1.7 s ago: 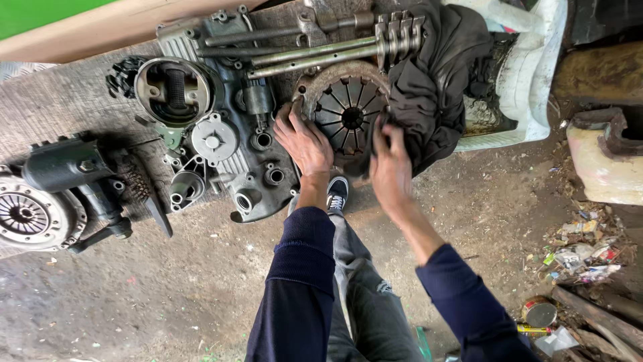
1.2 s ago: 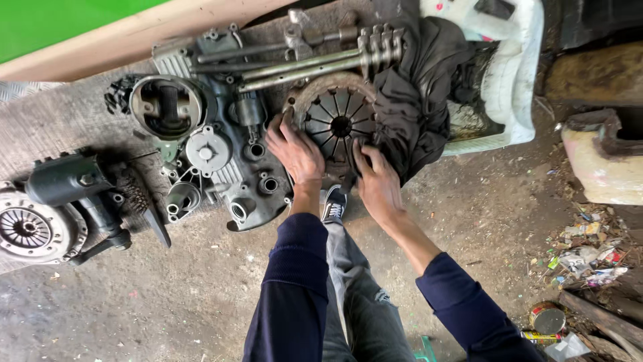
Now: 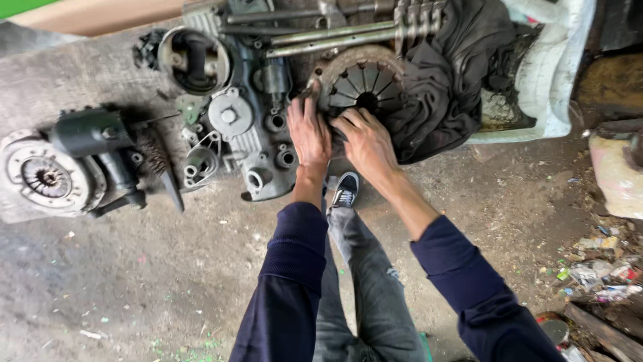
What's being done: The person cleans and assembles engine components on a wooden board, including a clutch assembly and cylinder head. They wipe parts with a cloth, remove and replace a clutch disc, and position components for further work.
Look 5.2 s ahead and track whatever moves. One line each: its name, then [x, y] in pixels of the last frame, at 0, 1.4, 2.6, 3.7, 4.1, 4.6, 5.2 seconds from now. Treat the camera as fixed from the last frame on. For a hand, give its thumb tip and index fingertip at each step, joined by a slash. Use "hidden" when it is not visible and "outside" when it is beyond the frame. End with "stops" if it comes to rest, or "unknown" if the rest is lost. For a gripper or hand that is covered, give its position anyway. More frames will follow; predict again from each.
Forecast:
dark grey cloth: [447, 85] [468, 77] [410, 95] [434, 143] [434, 116] [428, 122] [430, 130]
left hand: [319, 115]/[315, 90] [311, 166]/[311, 155] [338, 155]/[325, 141] [337, 96]/[319, 66] [346, 98]/[338, 69] [344, 99]/[338, 68] [341, 95]/[335, 66]
right hand: [349, 141]/[337, 121] [416, 167]/[395, 158] [351, 179]/[356, 140] [427, 151]/[463, 121] [402, 101]/[420, 89] [399, 122]/[410, 101] [397, 127]/[400, 102]

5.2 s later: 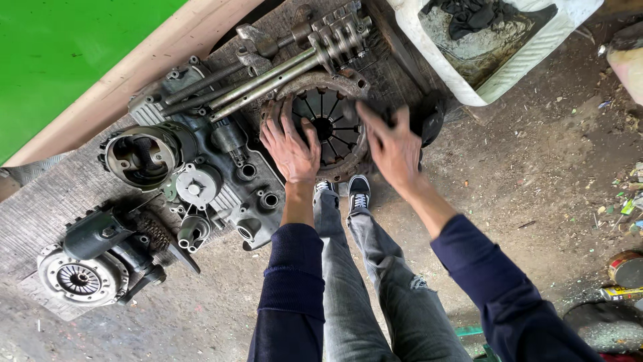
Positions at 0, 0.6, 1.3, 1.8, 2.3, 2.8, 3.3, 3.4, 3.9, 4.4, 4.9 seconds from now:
dark grey cloth: [402, 126] [401, 144] [387, 117] [383, 120] [376, 135] [368, 136] [370, 147] [372, 152] [394, 188] [508, 124] [406, 100]
left hand: [304, 121]/[287, 97] [303, 120]/[286, 96] [303, 123]/[285, 99] [307, 124]/[288, 98] [296, 122]/[276, 104] [303, 121]/[282, 102] [308, 120]/[287, 103] [311, 122]/[289, 105] [314, 151]/[285, 134] [306, 167]/[283, 150] [236, 111]/[254, 114]
right hand: [370, 132]/[362, 109] [365, 152]/[361, 135] [378, 111]/[383, 95] [367, 125]/[361, 105] [315, 112]/[302, 91] [330, 121]/[317, 98] [343, 137]/[334, 122] [339, 140]/[331, 122] [412, 137]/[421, 117] outside [465, 64]/[488, 23]

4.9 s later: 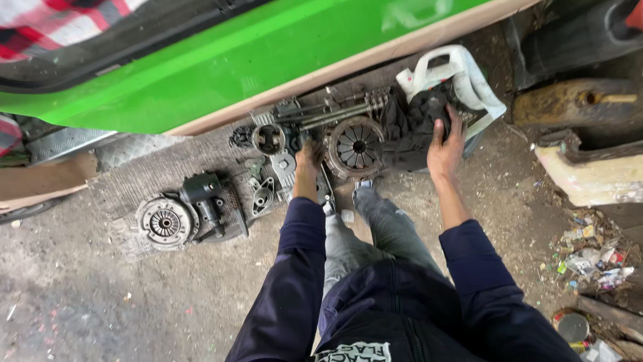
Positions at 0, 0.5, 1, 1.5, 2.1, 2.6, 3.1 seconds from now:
left hand: [310, 129]/[318, 133] [305, 133]/[311, 125] [300, 119]/[309, 118] [306, 110]/[305, 117] [331, 125]/[324, 126] [331, 137]/[327, 128] [343, 123]/[331, 131]
right hand: [439, 120]/[450, 106] [418, 122]/[422, 109] [403, 144]/[407, 130] [387, 142]/[391, 122] [348, 136]/[343, 120] [344, 146]/[341, 122] [365, 134]/[362, 113]

